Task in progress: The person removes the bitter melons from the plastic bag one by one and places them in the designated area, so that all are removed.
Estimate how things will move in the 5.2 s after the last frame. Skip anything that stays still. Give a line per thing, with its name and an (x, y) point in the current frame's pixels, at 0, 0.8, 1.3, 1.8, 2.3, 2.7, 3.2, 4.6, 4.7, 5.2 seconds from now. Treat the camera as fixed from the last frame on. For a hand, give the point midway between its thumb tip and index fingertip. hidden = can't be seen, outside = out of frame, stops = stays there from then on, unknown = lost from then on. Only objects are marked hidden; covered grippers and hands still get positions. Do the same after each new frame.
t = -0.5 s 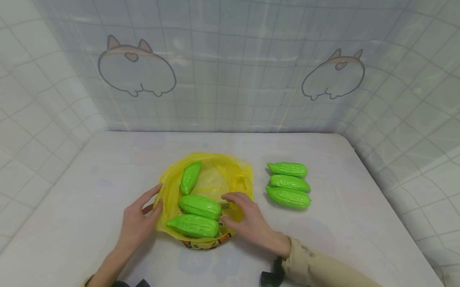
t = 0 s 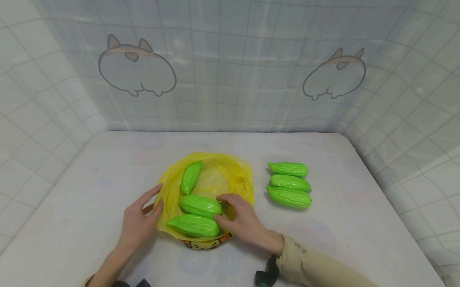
green bitter melon: (201, 206) (201, 207) (200, 206) (201, 207) (208, 205) (219, 205) (237, 204) (300, 181) (303, 180) (324, 170)
right hand: (209, 210) (207, 213) (208, 213) (209, 211) (218, 209) (229, 207) (249, 206) (315, 183) (318, 182) (336, 172)

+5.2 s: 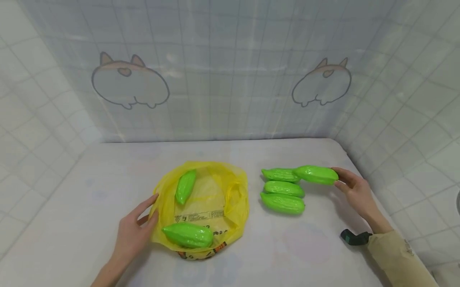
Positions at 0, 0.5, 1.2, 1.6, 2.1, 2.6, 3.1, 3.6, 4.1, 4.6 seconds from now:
green bitter melon: (316, 175) (325, 175) (324, 180) (322, 178) stops
right hand: (328, 176) (338, 177) (337, 180) (334, 178) (332, 176) (332, 176) (334, 175) (331, 172) (274, 191) (233, 210)

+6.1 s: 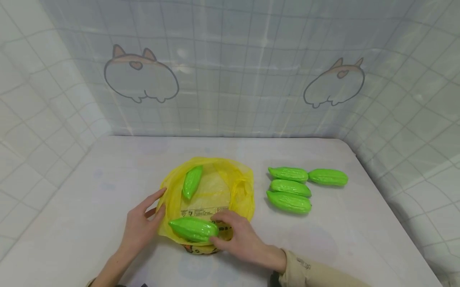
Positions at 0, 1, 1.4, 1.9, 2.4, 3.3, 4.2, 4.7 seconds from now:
green bitter melon: (194, 230) (194, 230) (194, 229) (197, 227) (202, 228) (220, 221) (246, 214) (258, 212)
right hand: (203, 232) (200, 237) (202, 235) (205, 230) (211, 229) (230, 224) (257, 218) (271, 215)

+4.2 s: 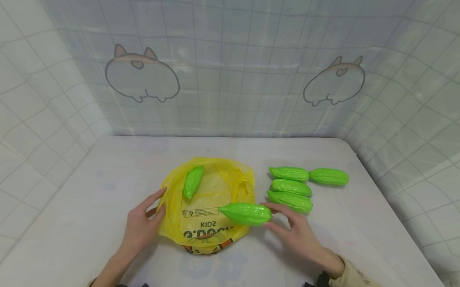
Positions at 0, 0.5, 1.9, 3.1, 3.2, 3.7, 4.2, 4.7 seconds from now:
green bitter melon: (247, 214) (259, 212) (289, 201) (318, 194) (321, 194) (329, 192) (332, 193) (333, 194)
right hand: (258, 218) (272, 215) (302, 206) (333, 198) (335, 198) (343, 195) (346, 194) (347, 195)

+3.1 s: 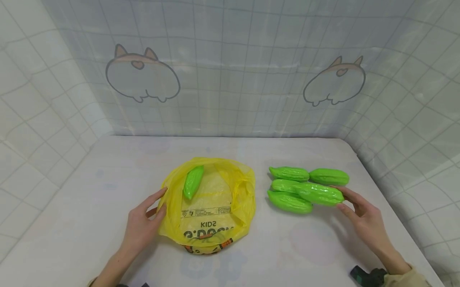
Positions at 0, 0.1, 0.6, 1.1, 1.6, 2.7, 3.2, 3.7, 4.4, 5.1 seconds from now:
green bitter melon: (319, 194) (322, 194) (330, 192) stops
right hand: (333, 198) (336, 198) (344, 195) (347, 194) (348, 195) (344, 195) (344, 195) (349, 193) (323, 192) (275, 197)

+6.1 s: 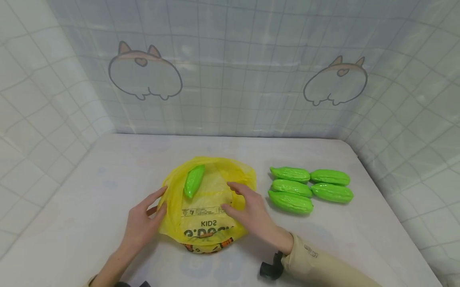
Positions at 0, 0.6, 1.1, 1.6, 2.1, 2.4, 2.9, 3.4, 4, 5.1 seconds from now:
green bitter melon: (194, 181) (194, 181) (192, 180) (193, 180) (197, 178) (200, 177) (200, 179) (202, 183) (205, 189) (219, 196)
right hand: (218, 195) (193, 182) (184, 184) (186, 181) (192, 189) (198, 186) (200, 186) (206, 187) (213, 189) (232, 193)

